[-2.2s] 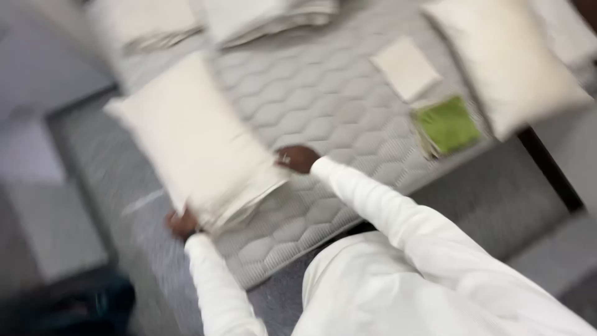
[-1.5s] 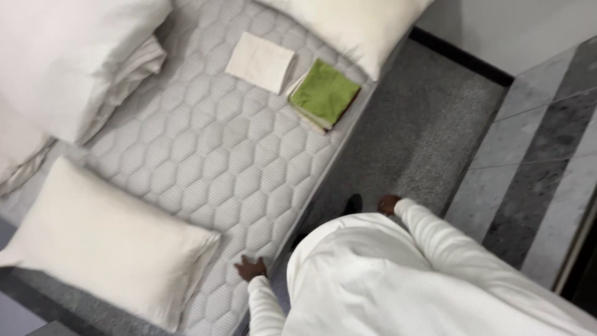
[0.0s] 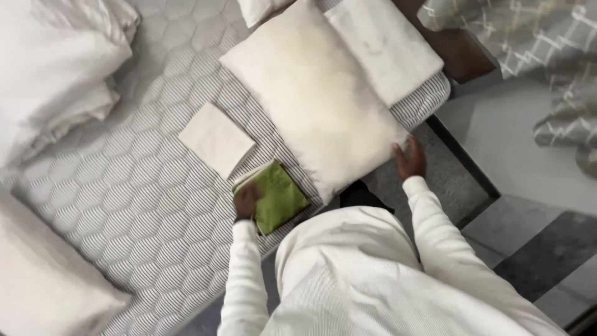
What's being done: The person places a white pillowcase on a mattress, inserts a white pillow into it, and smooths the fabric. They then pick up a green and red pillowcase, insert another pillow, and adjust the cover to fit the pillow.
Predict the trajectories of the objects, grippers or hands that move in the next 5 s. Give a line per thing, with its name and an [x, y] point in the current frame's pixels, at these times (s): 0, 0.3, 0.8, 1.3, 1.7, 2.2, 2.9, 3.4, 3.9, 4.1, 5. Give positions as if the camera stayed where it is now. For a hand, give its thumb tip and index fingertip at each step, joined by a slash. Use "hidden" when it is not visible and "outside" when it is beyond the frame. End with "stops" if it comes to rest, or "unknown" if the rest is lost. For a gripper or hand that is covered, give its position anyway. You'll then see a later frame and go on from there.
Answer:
cream bare pillow: [312, 98] [313, 84] [334, 85] [331, 158] [233, 290] [160, 259] [156, 238] stops
folded green and red pillowcase: [273, 197] [273, 197] [273, 197] [273, 197] [273, 197] [273, 197] [278, 172] [281, 176] [316, 121] [320, 125] [320, 125]
white pillowcase: [216, 140] [216, 140] [216, 140] [216, 140] [216, 140] [216, 140] [216, 140] [216, 140] [216, 140] [203, 139] [187, 180]
left hand: [254, 187]/[258, 187] [345, 166]/[323, 160] [347, 170]/[339, 172] [316, 245]/[323, 252] outside outside [244, 216]/[225, 206] [271, 192]/[267, 188] [292, 164]/[278, 161] [240, 163]/[248, 169] [225, 256]/[228, 251]
right hand: [393, 145]/[406, 138] [386, 97]/[396, 97] [378, 71]/[382, 74] [355, 146]/[368, 158] outside [226, 272]/[232, 265] [289, 170]/[302, 150] [282, 173]/[286, 166] [318, 113]/[339, 96] [298, 132]/[314, 110] [225, 164]/[226, 161]

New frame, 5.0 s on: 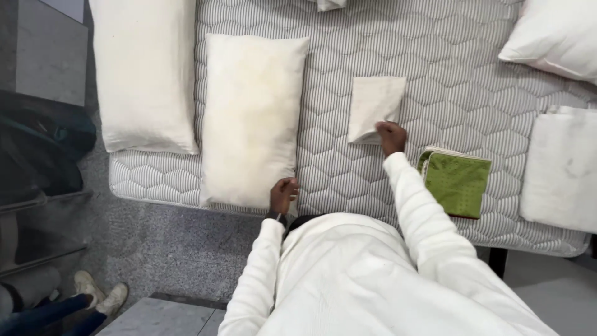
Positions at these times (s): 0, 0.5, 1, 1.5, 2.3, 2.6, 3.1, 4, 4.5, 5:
white pillowcase: [376, 109] [306, 142] [312, 147] [318, 148] [309, 126] [310, 124] [328, 132] [328, 145] [334, 156] [352, 139]
left hand: [295, 181]/[296, 179] [313, 160]/[314, 147] [305, 147]/[306, 137] [310, 148]/[313, 141] [283, 120]/[282, 111] [312, 134]/[308, 124] [335, 162]/[326, 154] [311, 149]/[305, 147] [310, 152]/[303, 143] [266, 141]/[265, 143]
right hand: [375, 125]/[376, 124] [318, 169]/[316, 133] [323, 157]/[323, 139] [328, 151]/[329, 144] [323, 177]/[321, 159] [335, 157]/[335, 150] [341, 150]/[343, 152] [346, 148]/[350, 155] [350, 173]/[360, 177] [435, 136]/[438, 145]

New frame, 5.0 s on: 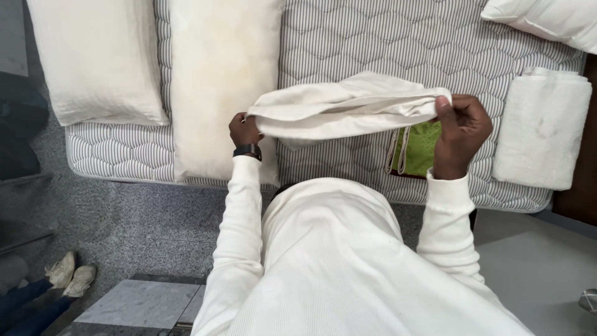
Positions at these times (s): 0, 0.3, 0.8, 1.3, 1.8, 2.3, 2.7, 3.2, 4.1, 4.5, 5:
cream bare pillow: [225, 84] [225, 84] [225, 84] [225, 84] [225, 84] [225, 84] [225, 84] [225, 84] [224, 81] [226, 74] [323, 57]
white pillowcase: [345, 107] [346, 103] [331, 115] [336, 113] [334, 123] [329, 124] [330, 115] outside [336, 64] stops
left hand: [252, 111]/[251, 113] [256, 102]/[264, 109] [300, 108]/[314, 118] [284, 114]/[286, 108] [283, 134]/[289, 124] [292, 149]/[290, 137] [286, 128]/[280, 123] unknown
right hand: [441, 98]/[443, 108] [421, 105]/[422, 113] [373, 169]/[395, 174] [437, 127]/[440, 130] [403, 180]/[404, 171] [399, 178]/[403, 175] [399, 145]/[399, 143] outside [375, 174]/[375, 172] [360, 144]/[358, 142] [363, 108]/[376, 48]

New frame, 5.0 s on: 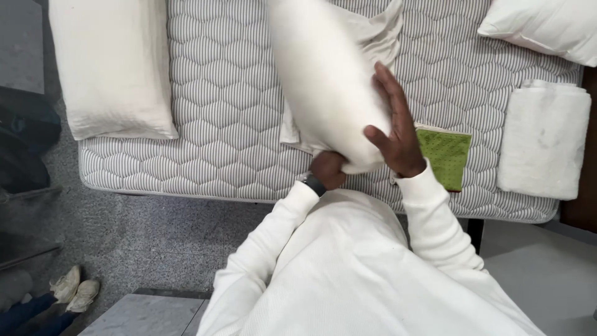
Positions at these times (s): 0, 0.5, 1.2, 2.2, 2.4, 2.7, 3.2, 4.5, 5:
cream bare pillow: [331, 79] [365, 83] [384, 92] [389, 110] [389, 111] [389, 108] [388, 115] [377, 110] [368, 117]
white pillowcase: [378, 37] [378, 37] [315, 90] [313, 117] [309, 109] [286, 70] [238, 80] [240, 82] [240, 93]
left hand: [344, 170]/[345, 166] [311, 157]/[314, 153] [292, 128]/[291, 127] [296, 152]/[287, 153] [281, 116]/[280, 116] [248, 69]/[256, 64] [180, 90]/[192, 74] [246, 154]/[249, 158] [269, 165]/[265, 163]
right hand: [369, 127]/[382, 72] [358, 151]/[388, 118] [327, 143]/[340, 106] [388, 162]/[386, 156] [392, 160]/[391, 152] [393, 153]/[389, 144] [380, 160]/[380, 158] [369, 164]/[368, 162] [352, 170]/[364, 163]

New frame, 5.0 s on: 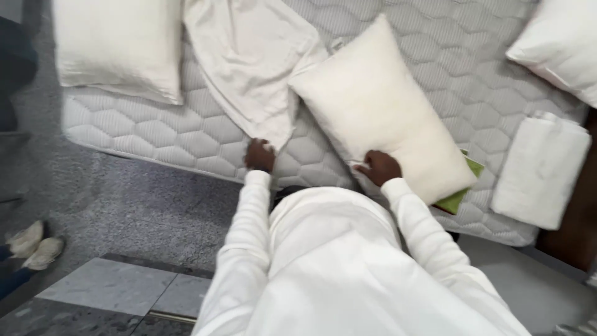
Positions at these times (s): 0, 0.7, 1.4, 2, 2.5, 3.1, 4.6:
cream bare pillow: [382, 117] [400, 104] [395, 123] [399, 183] [400, 170] [395, 165] [393, 156]
white pillowcase: [252, 65] [270, 55] [242, 48] [247, 47] [261, 56] [268, 56] [277, 70]
left hand: [270, 146]/[265, 143] [296, 141]/[286, 126] [230, 105]/[231, 100] [286, 94]/[284, 101] [311, 116]/[312, 111] [299, 114]/[300, 110] [329, 135]/[306, 113]
right hand: [355, 167]/[368, 161] [340, 109]/[362, 70] [360, 117]/[358, 99] [372, 175]/[364, 168] [388, 148]/[384, 141] [337, 155]/[340, 126] [465, 146]/[469, 152]

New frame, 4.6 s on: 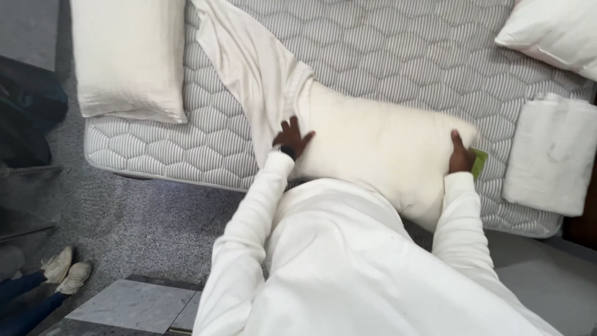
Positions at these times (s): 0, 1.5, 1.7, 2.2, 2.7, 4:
cream bare pillow: [382, 149] [363, 80] [308, 112] [283, 106] [291, 122] [353, 108]
white pillowcase: [257, 75] outside [270, 12] [249, 41] [249, 41] [382, 49]
left hand: [316, 134]/[294, 116] [249, 8]/[253, 11] [249, 71]/[249, 70] [306, 145]/[286, 118] [319, 157]/[295, 132] [314, 71]/[314, 68]
right hand: [453, 132]/[461, 139] [344, 165]/[357, 160] [309, 181]/[312, 171] [303, 159]/[300, 135] [284, 99]/[292, 65] [382, 126]/[386, 124]

